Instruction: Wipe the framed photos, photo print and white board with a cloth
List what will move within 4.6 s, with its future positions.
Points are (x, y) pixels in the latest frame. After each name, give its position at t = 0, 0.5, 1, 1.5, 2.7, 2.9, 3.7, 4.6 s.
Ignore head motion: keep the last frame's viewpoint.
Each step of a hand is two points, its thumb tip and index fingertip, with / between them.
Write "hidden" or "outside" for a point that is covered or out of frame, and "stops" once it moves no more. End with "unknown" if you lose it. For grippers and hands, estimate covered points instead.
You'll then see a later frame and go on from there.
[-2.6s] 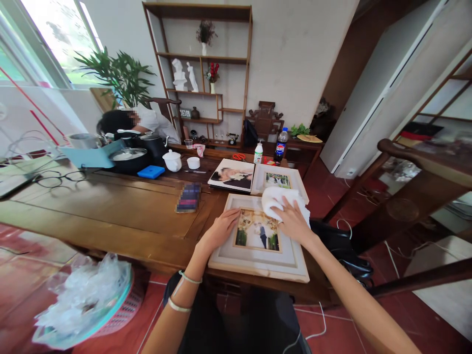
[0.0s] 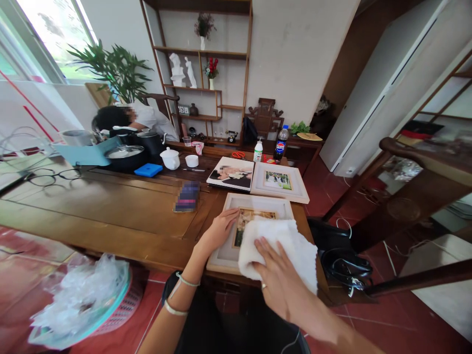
white cloth: (278, 253) (292, 215) (303, 252) (285, 210) (260, 177) (252, 200) (288, 232) (277, 221)
right hand: (265, 283)/(250, 266) (295, 235)/(280, 226) (300, 278)/(284, 267) (281, 224)/(266, 213) (265, 206)/(251, 200) (253, 214)/(238, 208) (289, 252)/(267, 237) (277, 240)/(260, 226)

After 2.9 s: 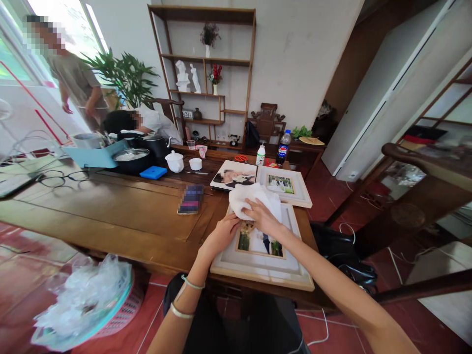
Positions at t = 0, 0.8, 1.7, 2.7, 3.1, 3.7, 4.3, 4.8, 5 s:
white cloth: (255, 203) (291, 236) (280, 224) (277, 227) (278, 244) (274, 256) (277, 228) (286, 256) (300, 252)
right hand: (256, 216)/(241, 211) (292, 255)/(269, 240) (280, 243)/(262, 229) (276, 246)/(259, 237) (281, 267)/(261, 249) (270, 285)/(248, 268) (265, 249)/(252, 237) (273, 280)/(259, 267) (306, 278)/(284, 267)

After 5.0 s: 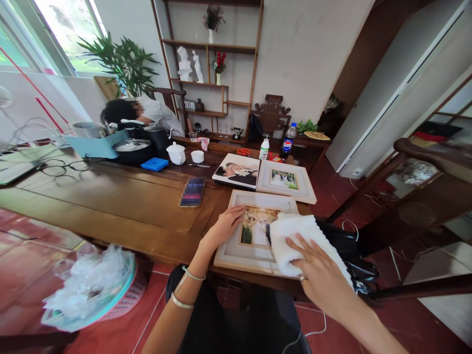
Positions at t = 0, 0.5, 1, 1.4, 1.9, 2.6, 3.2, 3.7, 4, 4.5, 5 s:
white cloth: (304, 249) (289, 206) (286, 259) (291, 205) (272, 266) (274, 228) (278, 170) (267, 202) (289, 206) (260, 200) (307, 189)
right hand: (309, 276)/(287, 263) (288, 222)/(272, 210) (299, 297)/(267, 277) (285, 221)/(275, 206) (270, 305)/(246, 284) (272, 255)/(251, 241) (287, 201)/(274, 192) (268, 216)/(253, 204) (295, 221)/(275, 209) (258, 211)/(246, 203) (310, 205)/(295, 192)

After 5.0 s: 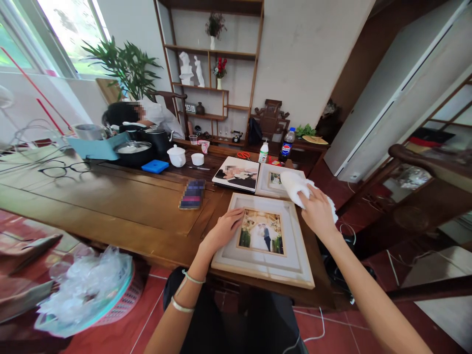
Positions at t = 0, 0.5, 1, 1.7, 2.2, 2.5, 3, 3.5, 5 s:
white cloth: (305, 193) (289, 234) (288, 211) (291, 227) (283, 247) (281, 229) (275, 254) (278, 212) (285, 244)
right hand: (307, 208)/(293, 195) (287, 256)/(269, 241) (288, 230)/(275, 213) (291, 247)/(277, 229) (284, 276)/(260, 259) (284, 255)/(263, 239) (276, 283)/(252, 265) (271, 228)/(257, 214) (292, 269)/(270, 259)

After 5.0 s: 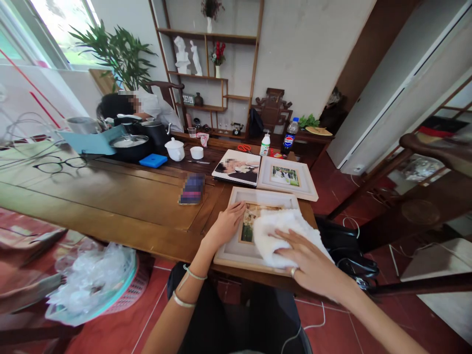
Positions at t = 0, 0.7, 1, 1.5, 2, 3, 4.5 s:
white cloth: (289, 240) (287, 255) (291, 210) (284, 248) (300, 257) (305, 252) (279, 198)
right hand: (296, 266)/(273, 256) (288, 285)/(262, 262) (291, 229)/(274, 215) (271, 272)/(255, 254) (291, 285)/(270, 265) (306, 286)/(283, 267) (278, 210)/(268, 209)

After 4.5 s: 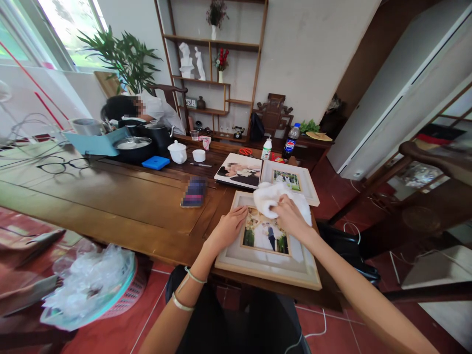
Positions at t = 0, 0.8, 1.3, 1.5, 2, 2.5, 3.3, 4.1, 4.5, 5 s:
white cloth: (281, 203) (269, 255) (270, 253) (299, 257) (291, 189) (286, 251) (288, 264) (288, 240) (292, 211) (287, 262)
right hand: (280, 215)/(270, 214) (243, 276)/(235, 258) (247, 280)/(237, 264) (285, 282)/(268, 269) (302, 216)/(289, 204) (281, 281)/(261, 262) (291, 294)/(262, 270) (295, 268)/(274, 241) (294, 231)/(276, 215) (292, 290)/(260, 277)

